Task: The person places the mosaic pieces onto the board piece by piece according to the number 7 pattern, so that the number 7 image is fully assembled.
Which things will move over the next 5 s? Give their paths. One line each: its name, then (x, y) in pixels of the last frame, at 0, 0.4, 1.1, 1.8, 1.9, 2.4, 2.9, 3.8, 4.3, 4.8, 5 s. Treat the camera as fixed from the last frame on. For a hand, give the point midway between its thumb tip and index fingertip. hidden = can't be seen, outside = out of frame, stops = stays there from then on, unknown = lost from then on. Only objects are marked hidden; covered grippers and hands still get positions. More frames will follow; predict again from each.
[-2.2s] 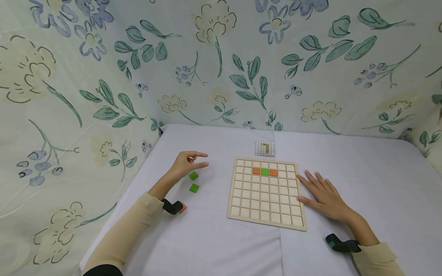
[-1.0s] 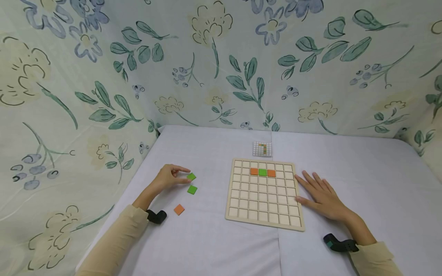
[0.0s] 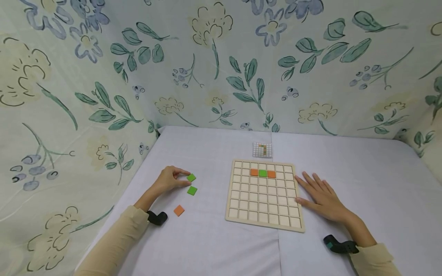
green square mosaic tile: (191, 178) (192, 177) (191, 174) (205, 167) (209, 166) (235, 167) (256, 173) (274, 179) stops
left hand: (193, 180) (194, 179) (193, 175) (207, 168) (211, 168) (237, 169) (260, 175) (278, 180) (277, 182) stops

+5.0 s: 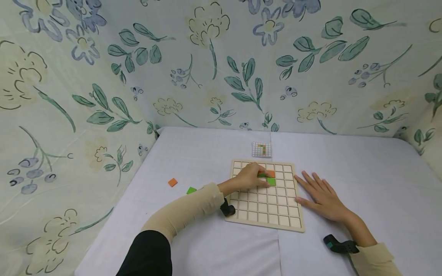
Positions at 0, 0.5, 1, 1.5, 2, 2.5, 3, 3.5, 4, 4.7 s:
left hand: (275, 183) (276, 183) (275, 180) (251, 169) (216, 163) (189, 168) (178, 175) (175, 182) stops

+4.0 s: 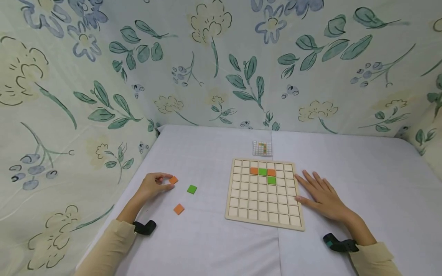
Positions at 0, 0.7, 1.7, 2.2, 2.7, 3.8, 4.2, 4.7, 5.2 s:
orange square mosaic tile: (173, 180) (173, 180) (186, 168) (203, 167) (219, 168) (259, 178) (268, 183) (274, 187) (274, 188)
left hand: (175, 182) (174, 181) (187, 170) (206, 169) (222, 170) (262, 179) (271, 184) (278, 188) (278, 189)

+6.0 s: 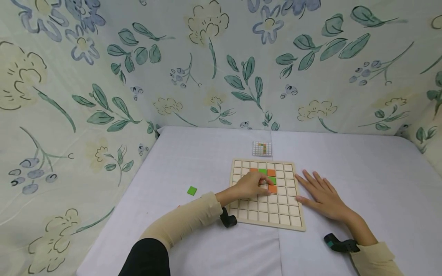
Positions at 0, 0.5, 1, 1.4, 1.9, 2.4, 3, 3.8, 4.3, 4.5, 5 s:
green square mosaic tile: (192, 191) (192, 191) (192, 191) (192, 191) (192, 191) (192, 191) (192, 191) (192, 190) (193, 185) (197, 185) (210, 182)
left hand: (276, 190) (276, 189) (264, 176) (248, 171) (221, 172) (202, 181) (193, 190) (194, 191) (195, 187) (199, 185) (212, 183)

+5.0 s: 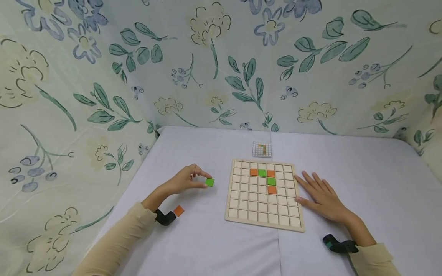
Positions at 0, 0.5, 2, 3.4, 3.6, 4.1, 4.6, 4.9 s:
green square mosaic tile: (210, 182) (222, 180) (267, 193) (273, 198) stops
left hand: (212, 183) (225, 181) (271, 195) (278, 200) (277, 199) (265, 185) (236, 176) (222, 175)

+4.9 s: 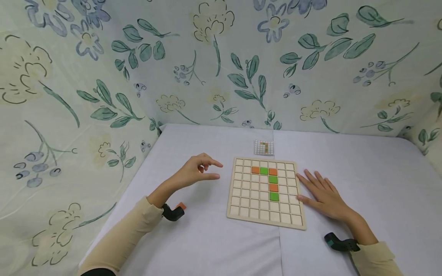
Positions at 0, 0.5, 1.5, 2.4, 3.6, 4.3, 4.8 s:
orange square mosaic tile: (182, 206) (182, 206) (182, 206) (181, 208) (194, 196) (219, 192) (233, 190)
left hand: (224, 173) (204, 180) (181, 204) (182, 208) (195, 196) (220, 193) (233, 192)

